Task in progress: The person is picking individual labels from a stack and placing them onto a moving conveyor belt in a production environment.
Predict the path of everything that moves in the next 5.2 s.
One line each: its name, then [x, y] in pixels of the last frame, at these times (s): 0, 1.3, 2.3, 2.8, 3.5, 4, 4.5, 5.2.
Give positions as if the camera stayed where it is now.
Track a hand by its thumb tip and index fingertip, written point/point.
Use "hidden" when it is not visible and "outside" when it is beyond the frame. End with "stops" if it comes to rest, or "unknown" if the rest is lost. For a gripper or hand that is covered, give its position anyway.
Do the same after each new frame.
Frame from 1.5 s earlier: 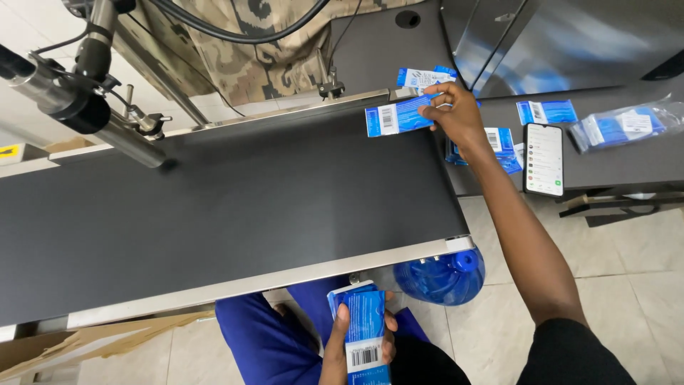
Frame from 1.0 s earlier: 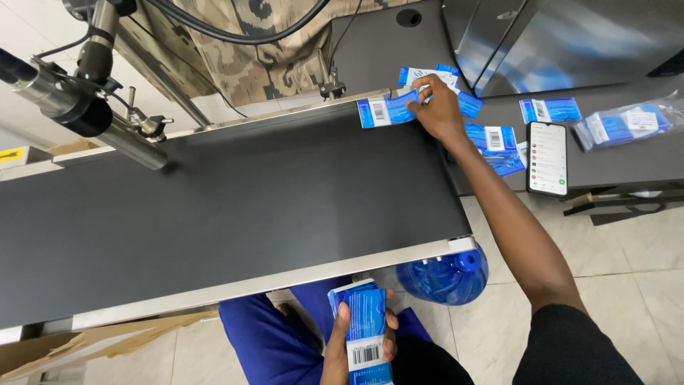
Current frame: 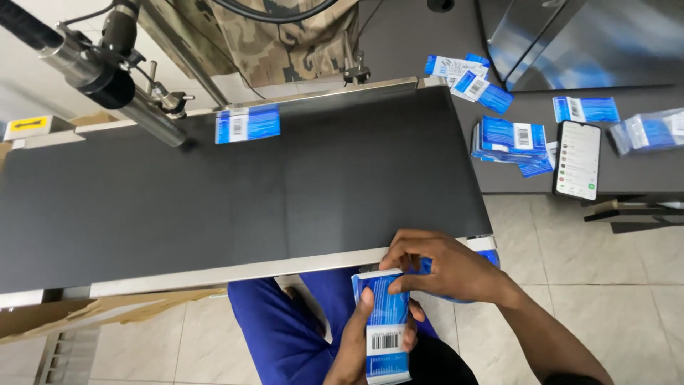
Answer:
stack of blue labels: [385, 327] [375, 329] [379, 327] [380, 342] [374, 337] [369, 331] [366, 329] [374, 338]
blue barcode label: [386, 323] [423, 103] [282, 124] [282, 124] [282, 124] hidden hidden hidden
blue barcode label: hidden hidden hidden [381, 313] [422, 148] [415, 101] [367, 110] [367, 110]
left hand: [369, 289]/[406, 294] [356, 293]/[406, 285] [359, 288]/[405, 283] [361, 294]/[409, 288] [355, 298]/[404, 289] [349, 296]/[398, 285] [347, 292]/[396, 282] [357, 297]/[400, 304]
right hand: [388, 289]/[382, 276] [448, 93]/[455, 86] [385, 261]/[375, 240] [379, 275]/[378, 272] [446, 133]/[453, 120] [440, 88]/[446, 80] [425, 96]/[432, 85] [367, 299]/[363, 287]

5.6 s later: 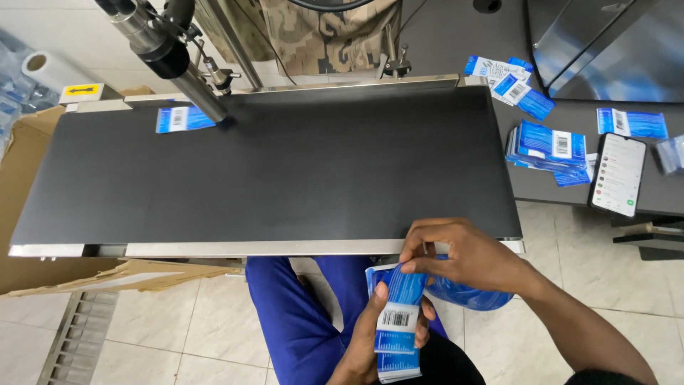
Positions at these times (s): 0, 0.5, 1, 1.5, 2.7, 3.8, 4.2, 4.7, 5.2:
stack of blue labels: [397, 330] [396, 322] [396, 320] [395, 318] [397, 330] [393, 318] [391, 317] [393, 317] [395, 327]
blue barcode label: [400, 309] [438, 207] [452, 103] [422, 102] [422, 102] hidden hidden hidden hidden
blue barcode label: hidden hidden hidden hidden [401, 306] [452, 99] [420, 107] stops
right hand: [403, 270]/[404, 268] [463, 179]/[462, 168] [480, 91]/[485, 88] [462, 88]/[469, 81] [408, 271]/[408, 265] [479, 91]/[489, 77] [457, 98]/[471, 79] [404, 239]/[397, 225] [394, 285]/[391, 274]

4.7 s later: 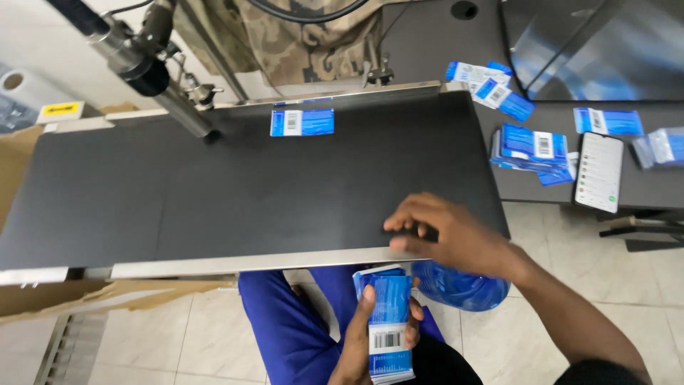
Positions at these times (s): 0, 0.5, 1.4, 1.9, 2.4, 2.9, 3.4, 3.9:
stack of blue labels: [387, 325] [389, 335] [389, 334] [390, 331] [385, 328] [382, 325] [396, 335] [398, 345]
blue barcode label: hidden [391, 330] [420, 275] [435, 136] [422, 108] [360, 113] stops
blue barcode label: hidden hidden hidden hidden hidden hidden [397, 331] [412, 291]
left hand: [370, 286]/[417, 282] [377, 293]/[416, 296] [371, 291]/[418, 309] [372, 292]/[419, 289] [368, 292]/[416, 286] [363, 288]/[411, 281] [384, 295]/[423, 307] [388, 295]/[432, 296]
right hand: [393, 247]/[385, 232] [385, 292]/[382, 282] [438, 245]/[433, 238] [458, 122]/[460, 115] [444, 97]/[445, 88] [436, 115]/[438, 111] [397, 295]/[392, 282] [423, 250]/[425, 247]

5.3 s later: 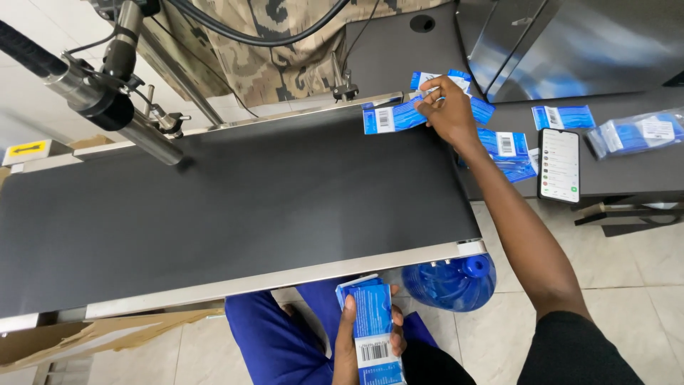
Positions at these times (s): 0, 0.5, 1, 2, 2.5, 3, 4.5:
stack of blue labels: [371, 333] [371, 330] [384, 322] [372, 346] [363, 333] [379, 318] [368, 333]
blue barcode label: [394, 117] [334, 128] [334, 128] [334, 128] hidden hidden hidden
blue barcode label: hidden hidden [386, 320] [411, 230] [412, 114] [384, 118] [384, 118]
left hand: [349, 297]/[396, 288] [349, 295]/[395, 286] [366, 282]/[409, 294] [356, 320]/[402, 313] [346, 319]/[391, 310] [363, 302]/[408, 299] [351, 312]/[397, 303]
right hand: [418, 103]/[422, 92] [408, 119]/[410, 118] [390, 284]/[381, 262] [444, 210]/[443, 201] [439, 105]/[443, 101] [426, 107]/[433, 104] [424, 196]/[422, 178]

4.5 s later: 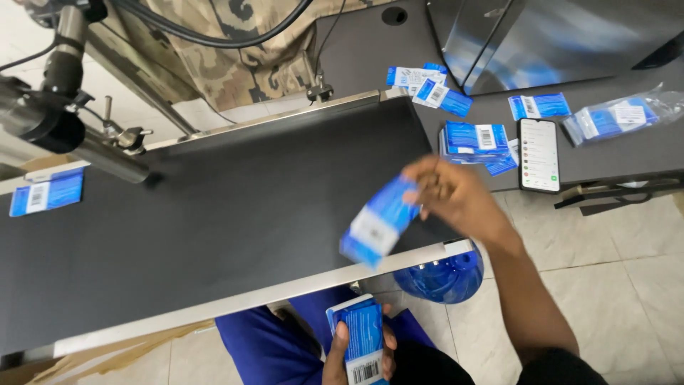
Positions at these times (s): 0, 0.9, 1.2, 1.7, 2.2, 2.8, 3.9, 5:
stack of blue labels: [360, 342] [357, 344] [357, 344] [359, 340] [366, 348] [367, 348] [372, 346] [374, 347]
blue barcode label: [381, 222] [368, 119] [361, 117] [272, 142] [272, 142] [272, 142] hidden hidden
left hand: [341, 323]/[388, 308] [337, 327]/[384, 308] [338, 325]/[384, 308] [339, 318]/[385, 302] [347, 319]/[396, 308] [347, 318]/[396, 305] [353, 316]/[401, 303] [354, 318]/[403, 305]
right hand: [407, 199]/[404, 179] [391, 101]/[394, 93] [387, 99]/[389, 93] [368, 207]/[364, 199] [524, 182]/[575, 167] [528, 182]/[571, 161] [562, 151]/[561, 128] [571, 181]/[570, 152]

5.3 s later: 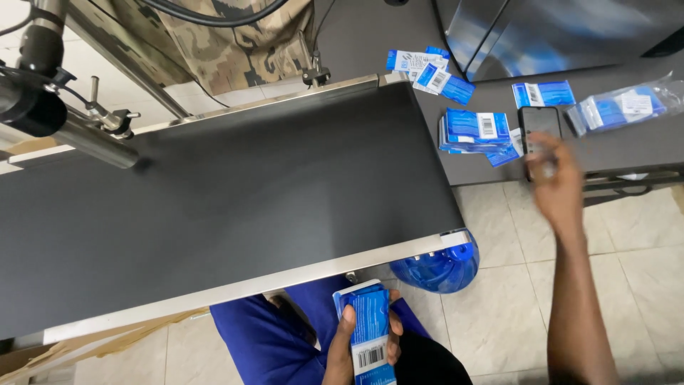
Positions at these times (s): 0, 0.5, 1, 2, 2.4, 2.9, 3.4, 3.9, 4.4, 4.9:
stack of blue labels: [368, 335] [371, 346] [365, 347] [357, 330] [358, 308] [367, 299] [337, 262] [338, 277] [340, 255] [356, 256]
blue barcode label: hidden [373, 341] [368, 236] [338, 108] [338, 108] [338, 108] [338, 108] [338, 108] hidden hidden
blue barcode label: hidden hidden hidden hidden [357, 306] [366, 253] [387, 145] [395, 106] [367, 97] [250, 132]
left hand: [348, 307]/[397, 294] [358, 316]/[397, 321] [345, 317]/[393, 300] [337, 303]/[386, 286] [335, 270]/[382, 256] [343, 251]/[395, 244] [303, 232]/[357, 208] [309, 248]/[362, 229] [317, 243]/[366, 229] [334, 239]/[383, 241]
right hand: [535, 161]/[531, 138] [372, 306]/[370, 307] [379, 203]/[381, 189] [391, 94]/[397, 81] [362, 284]/[346, 247] [372, 225]/[376, 220] [404, 131]/[408, 101] [411, 95]/[405, 85] [391, 101]/[393, 80] [375, 238]/[360, 209]

